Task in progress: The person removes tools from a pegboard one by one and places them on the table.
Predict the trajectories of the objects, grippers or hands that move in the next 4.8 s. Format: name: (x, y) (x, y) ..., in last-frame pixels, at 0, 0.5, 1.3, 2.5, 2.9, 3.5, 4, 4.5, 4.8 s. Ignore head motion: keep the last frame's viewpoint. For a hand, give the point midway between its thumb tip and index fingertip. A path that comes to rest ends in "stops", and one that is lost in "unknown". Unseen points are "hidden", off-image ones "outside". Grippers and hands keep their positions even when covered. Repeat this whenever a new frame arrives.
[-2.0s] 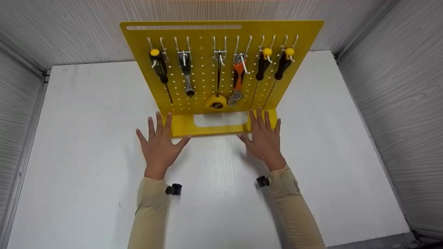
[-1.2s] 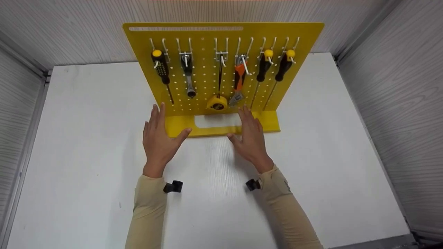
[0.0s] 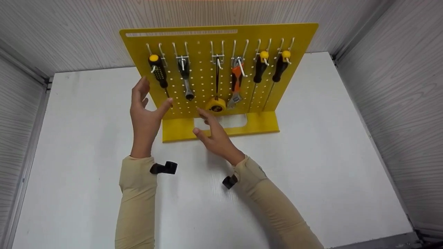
black and yellow screwdriver with dotted grip: (163, 83) (163, 83) (163, 83) (161, 82) (160, 85) (160, 89) (159, 92) (157, 94) (158, 97)
left hand: (157, 85) (154, 78) (156, 73) (157, 73) (156, 72) (156, 73) (155, 75) (152, 79) (151, 81)
right hand: (193, 116) (180, 111) (173, 102) (168, 103) (164, 109) (163, 119) (163, 121) (163, 124) (165, 125)

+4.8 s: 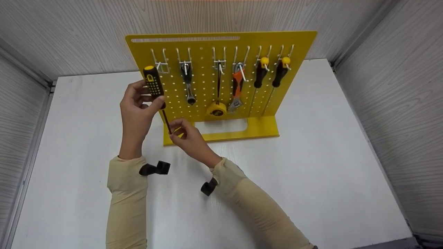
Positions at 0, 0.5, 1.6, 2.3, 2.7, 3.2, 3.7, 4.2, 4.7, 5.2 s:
black and yellow screwdriver with dotted grip: (161, 100) (159, 105) (172, 120) (180, 127) (182, 131) (184, 136) (185, 142) (186, 146) (184, 149) (185, 152)
left hand: (155, 85) (151, 93) (153, 115) (154, 122) (157, 127) (158, 133) (159, 140) (160, 145) (160, 148) (159, 151)
right hand: (167, 128) (176, 126) (200, 124) (210, 125) (212, 128) (212, 133) (212, 137) (211, 142) (209, 144) (208, 147)

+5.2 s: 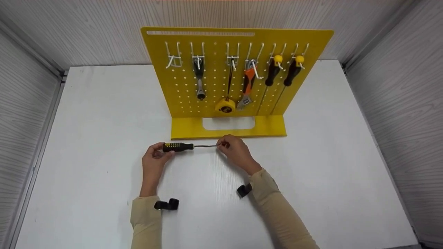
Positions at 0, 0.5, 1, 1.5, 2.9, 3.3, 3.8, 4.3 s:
left hand: (166, 144) (167, 146) (168, 147) (168, 148) (167, 148) (166, 142) (171, 126) (181, 114)
right hand: (215, 143) (215, 145) (215, 146) (215, 146) (217, 146) (218, 141) (220, 132) (217, 129)

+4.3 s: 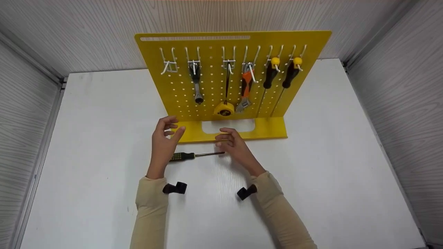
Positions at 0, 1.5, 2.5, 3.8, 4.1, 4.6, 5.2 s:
ratchet wrench with green and black handle: (197, 84) (197, 84) (198, 85) (200, 90) (201, 91) (203, 93) (203, 95)
left hand: (179, 119) (194, 92) (197, 88) (198, 90) (199, 89) (197, 84) (197, 80)
right hand: (216, 133) (206, 110) (206, 104) (203, 110) (205, 111) (207, 112) (208, 115)

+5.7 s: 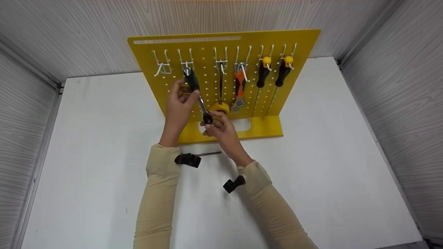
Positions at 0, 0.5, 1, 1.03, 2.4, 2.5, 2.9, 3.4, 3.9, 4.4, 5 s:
ratchet wrench with green and black handle: (198, 95) (198, 97) (200, 101) (200, 102) (193, 117) (193, 118) (194, 128) (192, 144) (192, 157) (190, 165) (192, 172)
left hand: (193, 83) (194, 84) (195, 88) (194, 89) (178, 107) (177, 109) (176, 122) (175, 142) (174, 155) (174, 165) (174, 172)
right hand: (204, 116) (205, 117) (207, 118) (207, 118) (216, 124) (216, 124) (217, 128) (215, 137) (212, 149) (210, 158) (210, 164)

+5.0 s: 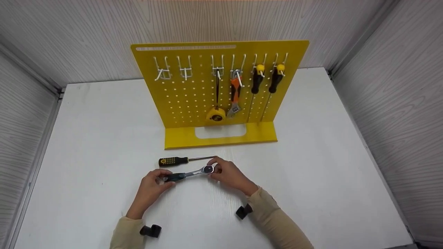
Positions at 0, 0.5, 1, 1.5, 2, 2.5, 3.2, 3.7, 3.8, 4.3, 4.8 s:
left hand: (171, 175) (170, 176) (169, 175) (170, 174) (169, 173) (167, 170) (179, 140) (189, 123) (190, 121) (198, 106) (207, 95)
right hand: (206, 167) (205, 169) (204, 169) (205, 170) (205, 171) (214, 166) (228, 139) (231, 133) (231, 133) (229, 128) (226, 126)

